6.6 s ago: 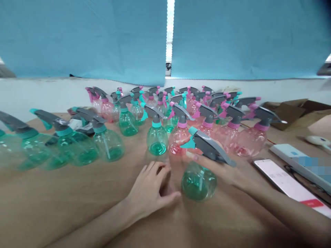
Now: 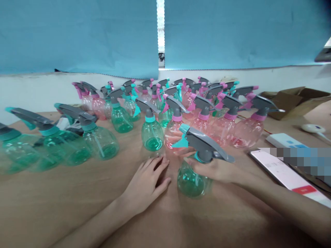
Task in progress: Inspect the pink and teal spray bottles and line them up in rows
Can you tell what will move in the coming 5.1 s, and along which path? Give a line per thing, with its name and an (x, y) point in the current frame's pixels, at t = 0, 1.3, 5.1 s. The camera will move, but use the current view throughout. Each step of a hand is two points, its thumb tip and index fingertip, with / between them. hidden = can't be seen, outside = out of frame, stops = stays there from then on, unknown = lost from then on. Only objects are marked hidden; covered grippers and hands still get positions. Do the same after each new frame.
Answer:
right hand: (185, 160)/(171, 150) (186, 161)/(168, 142) (183, 158)/(172, 148)

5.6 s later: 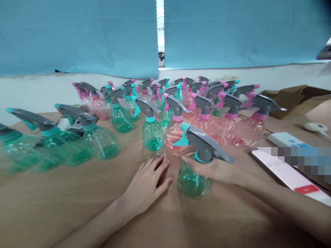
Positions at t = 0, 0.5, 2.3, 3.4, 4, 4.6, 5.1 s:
teal spray bottle with grey trigger head: (197, 165) (198, 166) (150, 163) (129, 140) (127, 135) (124, 133) (124, 133)
teal spray bottle with grey trigger head: (153, 128) (153, 128) (153, 128) (153, 128) (150, 130) (149, 143) (170, 169)
left hand: (169, 178)/(170, 162) (169, 178)/(170, 161) (148, 183)/(143, 163) (134, 151)/(122, 140) (133, 147)/(119, 139) (140, 170)/(136, 154) (178, 192)/(169, 155)
right hand: (182, 158)/(171, 149) (191, 160)/(189, 162) unknown

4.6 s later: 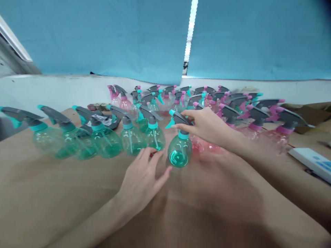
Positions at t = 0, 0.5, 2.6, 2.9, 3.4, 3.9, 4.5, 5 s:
teal spray bottle with grey trigger head: (180, 143) (199, 167) hidden (236, 167) (239, 166) (240, 166) (239, 166) (237, 168)
left hand: (168, 166)/(164, 151) (202, 190)/(193, 155) (199, 185)/(200, 165) stops
right hand: (175, 126)/(188, 127) (205, 163)/(202, 149) unknown

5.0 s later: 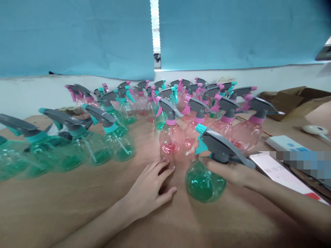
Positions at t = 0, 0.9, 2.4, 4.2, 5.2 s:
right hand: (199, 159)/(198, 168) (197, 159)/(194, 160) (194, 158)/(189, 160) unknown

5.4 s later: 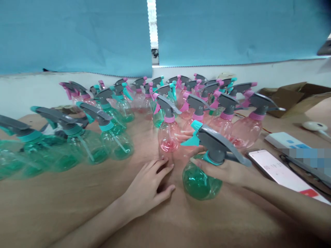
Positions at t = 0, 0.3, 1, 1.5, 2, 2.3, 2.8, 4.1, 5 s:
right hand: (192, 159)/(191, 159) (192, 158)/(191, 160) (196, 160)/(192, 165) (200, 161)/(193, 165) (190, 161)/(181, 154) (189, 160)/(179, 150) (192, 159)/(183, 163) (191, 157)/(190, 165) (198, 160)/(192, 160)

